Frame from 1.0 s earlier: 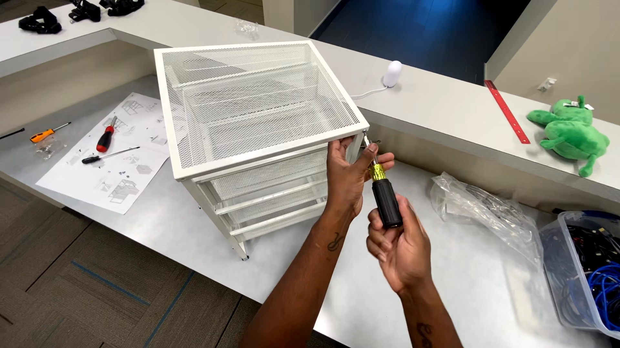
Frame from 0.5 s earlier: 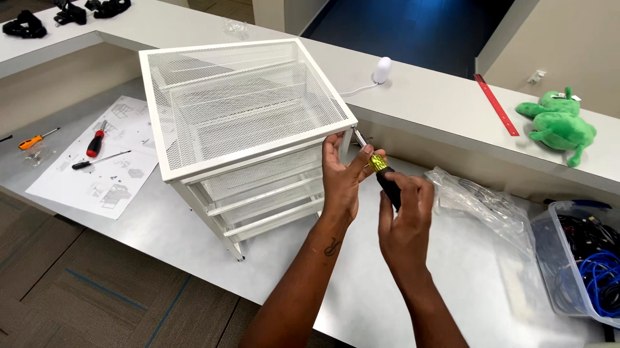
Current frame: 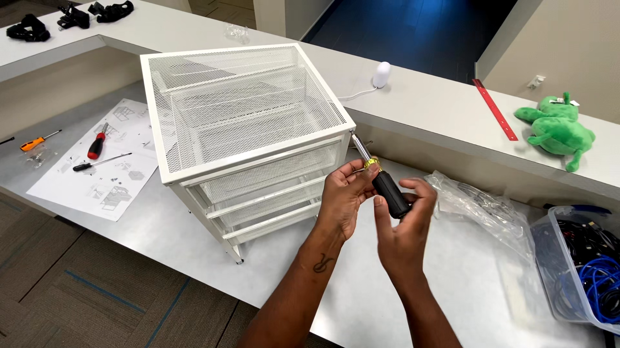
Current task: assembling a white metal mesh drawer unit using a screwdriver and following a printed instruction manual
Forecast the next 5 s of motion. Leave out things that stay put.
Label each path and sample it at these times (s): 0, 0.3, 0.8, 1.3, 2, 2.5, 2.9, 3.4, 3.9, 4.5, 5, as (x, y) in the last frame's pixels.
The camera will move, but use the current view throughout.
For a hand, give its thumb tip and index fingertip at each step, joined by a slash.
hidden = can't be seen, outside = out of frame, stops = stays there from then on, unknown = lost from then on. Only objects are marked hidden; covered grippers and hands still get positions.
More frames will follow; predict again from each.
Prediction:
black and yellow screwdriver: (380, 178) (384, 175) (382, 177) (384, 176) (381, 179) (384, 177) (384, 177) (384, 178) (386, 179) (388, 179) (390, 228)
small metal screw: (352, 131) (353, 131) (353, 132) (353, 133) (353, 133) (352, 132) (353, 134) (353, 133) (352, 135) (350, 137) (353, 189)
left hand: (380, 165)/(374, 161) (378, 168)/(381, 158) (381, 172)/(386, 156) (383, 173)/(386, 158) (383, 178)/(383, 164) (379, 178)/(383, 160) (380, 178)/(382, 161) (380, 174)/(379, 161) (356, 139)/(354, 138) (352, 130)/(357, 134) (353, 181)/(356, 185)
right hand: (382, 198)/(400, 183) (407, 196)/(395, 202) (403, 194)/(400, 196) (405, 196)/(404, 190) (393, 199)/(398, 196) (403, 198)/(404, 194) (399, 200)/(404, 188) (387, 203)/(397, 188) (389, 196)/(404, 189) (389, 200)/(402, 191) (391, 245)/(402, 226)

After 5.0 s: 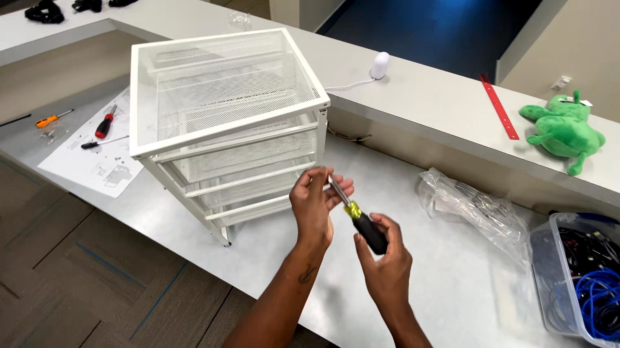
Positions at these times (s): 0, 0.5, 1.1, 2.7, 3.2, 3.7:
black and yellow screwdriver: (360, 218) (311, 269) (222, 278) hidden hidden (239, 234)
small metal screw: (329, 178) (282, 234) (170, 243) hidden hidden hidden
left hand: (326, 169)/(329, 173) (276, 227)/(285, 230) (162, 235)/(172, 238) (140, 172)/(137, 171) (145, 182)/(142, 179) (140, 161)/(149, 161)
right hand: (359, 236)/(374, 218) (309, 285)/(313, 264) (218, 293)/(225, 275) unknown

